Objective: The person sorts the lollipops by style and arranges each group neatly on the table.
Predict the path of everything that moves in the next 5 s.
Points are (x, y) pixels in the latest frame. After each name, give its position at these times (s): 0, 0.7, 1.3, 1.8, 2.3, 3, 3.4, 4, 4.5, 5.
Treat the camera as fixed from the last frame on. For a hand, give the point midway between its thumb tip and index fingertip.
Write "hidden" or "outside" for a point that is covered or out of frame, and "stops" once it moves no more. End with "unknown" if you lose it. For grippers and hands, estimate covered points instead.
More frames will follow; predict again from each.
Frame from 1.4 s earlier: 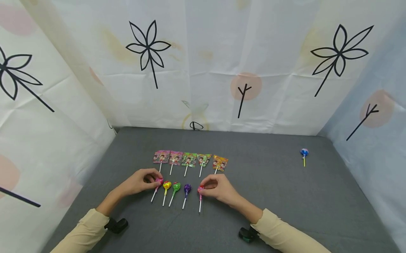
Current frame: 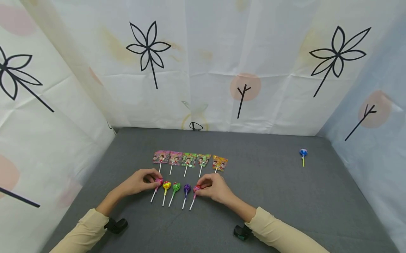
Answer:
right hand: (195, 191) (194, 190) (198, 191) (199, 191) (199, 191) (223, 187) (246, 185) (290, 168) (306, 156) (305, 151)

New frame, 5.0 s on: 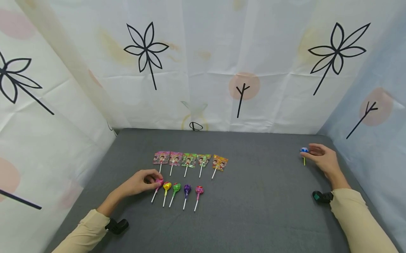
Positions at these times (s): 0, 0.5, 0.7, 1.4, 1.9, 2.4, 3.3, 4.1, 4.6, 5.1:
blue round lollipop with yellow stick: (304, 153) (304, 153) (304, 153) (299, 157) (289, 165) (277, 173) (248, 177) (225, 185) (214, 192) (211, 193)
right hand: (306, 150) (304, 150) (304, 150) (299, 154) (289, 161) (277, 170) (247, 175) (224, 184) (213, 190) (210, 192)

